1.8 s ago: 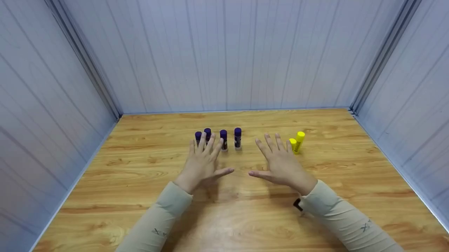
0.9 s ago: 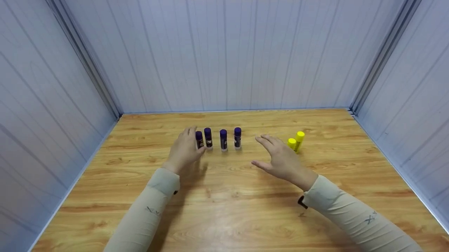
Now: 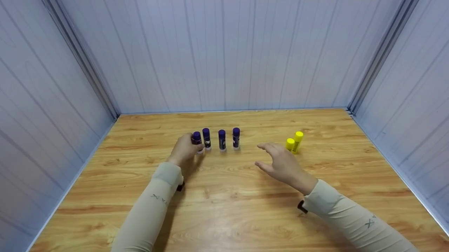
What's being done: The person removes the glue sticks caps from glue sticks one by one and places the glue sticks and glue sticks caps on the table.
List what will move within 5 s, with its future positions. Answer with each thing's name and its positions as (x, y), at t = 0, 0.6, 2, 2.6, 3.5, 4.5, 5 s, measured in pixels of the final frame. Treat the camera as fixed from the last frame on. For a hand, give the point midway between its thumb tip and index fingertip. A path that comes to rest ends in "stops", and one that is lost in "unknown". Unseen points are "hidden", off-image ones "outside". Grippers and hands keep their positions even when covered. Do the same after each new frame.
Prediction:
purple glue stick: (198, 143) (194, 142) (235, 143) (240, 149) (243, 157) (242, 160) (231, 158)
purple glue stick cap: (196, 135) (193, 133) (245, 140) (249, 148) (251, 157) (248, 160) (257, 159)
left hand: (199, 142) (194, 138) (235, 141) (241, 146) (236, 150) (234, 157) (224, 158)
right hand: (254, 153) (258, 146) (246, 138) (243, 148) (245, 157) (245, 161) (254, 159)

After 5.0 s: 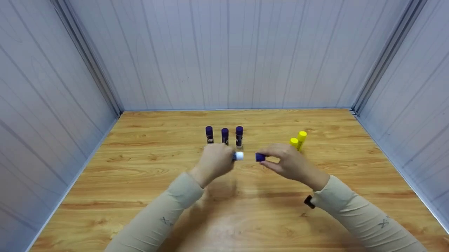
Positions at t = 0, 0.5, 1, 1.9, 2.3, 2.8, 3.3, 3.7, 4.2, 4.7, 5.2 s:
purple glue stick: (234, 157) (219, 152) (216, 147) (224, 147) (224, 149) (229, 165) (233, 190) (233, 197) stops
purple glue stick cap: (260, 157) (271, 156) (264, 164) (257, 198) (257, 202) stops
left hand: (226, 157) (211, 152) (215, 150) (224, 148) (223, 150) (231, 165) (233, 190) (232, 198) (226, 187) (210, 142) (206, 134)
right hand: (257, 158) (268, 157) (260, 164) (255, 198) (255, 203) stops

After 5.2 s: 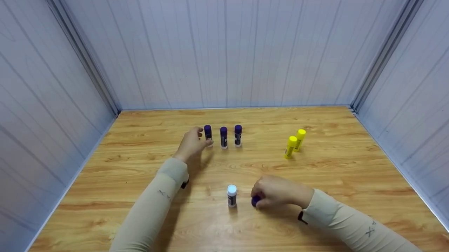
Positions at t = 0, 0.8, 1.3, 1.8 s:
purple glue stick: (208, 137) (208, 137) (208, 134) (206, 124)
purple glue stick cap: (208, 128) (208, 128) (206, 125) (208, 116)

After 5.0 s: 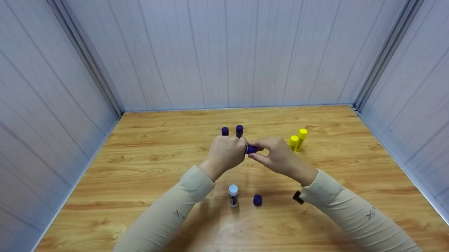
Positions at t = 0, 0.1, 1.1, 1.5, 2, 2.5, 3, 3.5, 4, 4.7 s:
purple glue stick: (246, 150) (246, 150) (244, 155) (243, 155) (222, 148) (222, 147) (222, 144) (225, 145) (228, 150) (232, 169)
purple glue stick cap: (252, 149) (252, 149) (250, 155) (251, 155) (268, 152) (264, 158) (258, 170) (256, 180) (256, 186) (255, 186)
left hand: (238, 146) (238, 146) (238, 153) (237, 155) (214, 149) (218, 149) (227, 149) (226, 147) (229, 152) (234, 169)
right hand: (244, 149) (245, 149) (244, 155) (244, 156) (263, 152) (258, 159) (253, 169) (253, 180) (254, 186) (253, 187)

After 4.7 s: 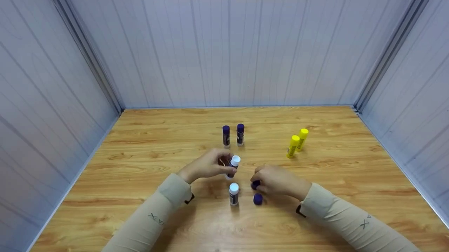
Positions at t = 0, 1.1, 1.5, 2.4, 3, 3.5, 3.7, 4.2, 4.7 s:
purple glue stick: (233, 167) (233, 178) stops
left hand: (234, 167) (230, 179) (224, 162) (224, 137) (227, 138) (228, 138) (227, 136) stops

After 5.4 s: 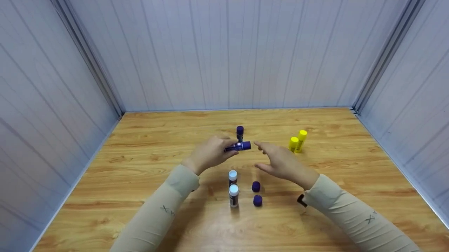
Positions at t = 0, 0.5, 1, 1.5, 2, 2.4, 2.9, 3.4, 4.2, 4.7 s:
purple glue stick: (236, 147) (244, 153) (245, 151) (247, 153) (246, 155) (221, 145) (223, 146) (220, 140) (224, 141) (227, 145)
purple glue stick cap: (246, 146) (256, 153) (256, 151) (253, 153) (252, 156) (269, 155) (265, 157) (259, 158) (254, 169) (254, 174)
left hand: (237, 147) (243, 154) (244, 151) (239, 149) (238, 151) (213, 145) (216, 147) (223, 144) (227, 141) (230, 144)
right hand: (252, 153) (249, 153) (249, 152) (244, 153) (246, 155) (263, 156) (258, 157) (254, 157) (251, 168) (250, 173)

